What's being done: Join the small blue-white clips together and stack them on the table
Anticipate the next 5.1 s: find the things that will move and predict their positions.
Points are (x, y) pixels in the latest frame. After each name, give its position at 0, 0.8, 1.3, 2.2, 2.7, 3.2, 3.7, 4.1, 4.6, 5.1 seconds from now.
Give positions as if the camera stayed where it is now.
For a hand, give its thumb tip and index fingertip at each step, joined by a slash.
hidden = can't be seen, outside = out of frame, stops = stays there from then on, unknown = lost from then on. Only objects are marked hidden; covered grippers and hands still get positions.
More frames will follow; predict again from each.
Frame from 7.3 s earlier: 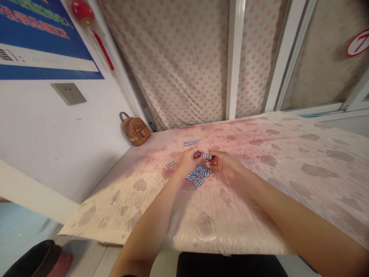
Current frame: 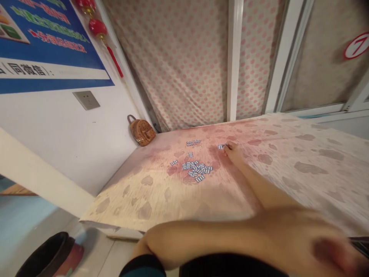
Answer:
stack of blue-white clips: (221, 146) (209, 147) (205, 153) (204, 153) (203, 153) (204, 152) stops
blue-white striped clip: hidden hidden (190, 163) (197, 153) (200, 154) hidden hidden hidden hidden hidden
left hand: (327, 243)/(303, 227) (187, 169)/(185, 165) (189, 165)/(190, 160) (200, 157)/(198, 157) (203, 156)/(201, 158) (204, 152)/(206, 154) (206, 153)/(209, 155) (205, 151)/(208, 155) (203, 152)/(205, 154) (199, 155)/(197, 159)
right hand: (225, 146)/(224, 149) (210, 146)/(213, 150) (207, 152)/(209, 155) (207, 152)/(207, 154) (207, 152)/(207, 155) (208, 151)/(207, 154) (209, 151)/(210, 152) (208, 152)/(209, 153) (206, 155)/(202, 149) (209, 151)/(209, 152)

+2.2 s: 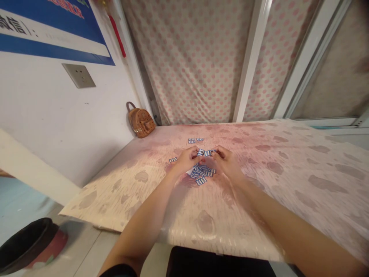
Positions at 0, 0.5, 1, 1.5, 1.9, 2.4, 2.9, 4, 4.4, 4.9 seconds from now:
left hand: (203, 158)/(201, 157) (208, 157)/(204, 159) (209, 153)/(210, 155) (212, 154)/(214, 156) (211, 152)/(212, 157) (208, 152)/(209, 154) (202, 155)/(199, 159) (202, 152)/(203, 151) (208, 154)/(212, 154) (206, 154)/(207, 149)
right hand: (212, 153)/(212, 156) (212, 153)/(211, 156) (214, 152)/(212, 155) (215, 152)/(215, 154) (213, 153)/(214, 155) (211, 156)/(207, 149) (214, 152)/(214, 153) unknown

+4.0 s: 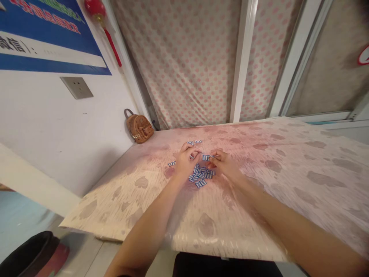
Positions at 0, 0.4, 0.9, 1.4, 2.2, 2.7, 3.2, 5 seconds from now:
blue-white striped clip: (172, 164) (172, 164) (172, 164) (172, 164) (172, 164) (172, 164) (172, 164) (180, 153)
left hand: (200, 154)/(202, 154) (206, 156)/(210, 155) (205, 156)/(205, 151) (207, 156)/(209, 152) (208, 154)/(209, 159) (204, 151)/(205, 158) (206, 153)/(207, 159) (180, 157)/(178, 155)

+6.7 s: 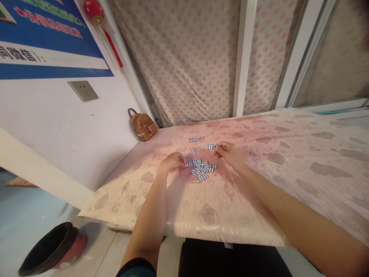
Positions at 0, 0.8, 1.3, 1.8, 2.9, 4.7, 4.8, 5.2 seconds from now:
blue-white striped clip: hidden hidden hidden (197, 162) (200, 149) hidden hidden hidden
left hand: (186, 166)/(184, 163) (187, 168)/(186, 165) (201, 172)/(199, 166) (201, 172)/(200, 166) (205, 151)/(200, 153) unknown

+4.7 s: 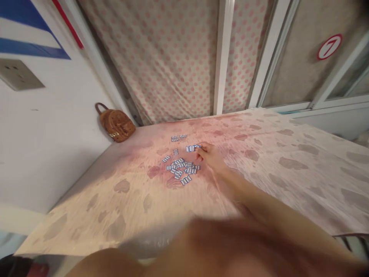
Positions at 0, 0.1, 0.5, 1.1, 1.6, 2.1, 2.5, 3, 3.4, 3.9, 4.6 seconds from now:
right hand: (196, 149)/(198, 153) (197, 147)/(200, 152) (198, 144)/(200, 149) (196, 146)/(201, 147) (193, 150)/(196, 146) (195, 151)/(190, 145) (195, 148)/(194, 153) (192, 153)/(191, 147) (195, 153)/(192, 148) (194, 148)/(195, 152) (194, 150)/(189, 148)

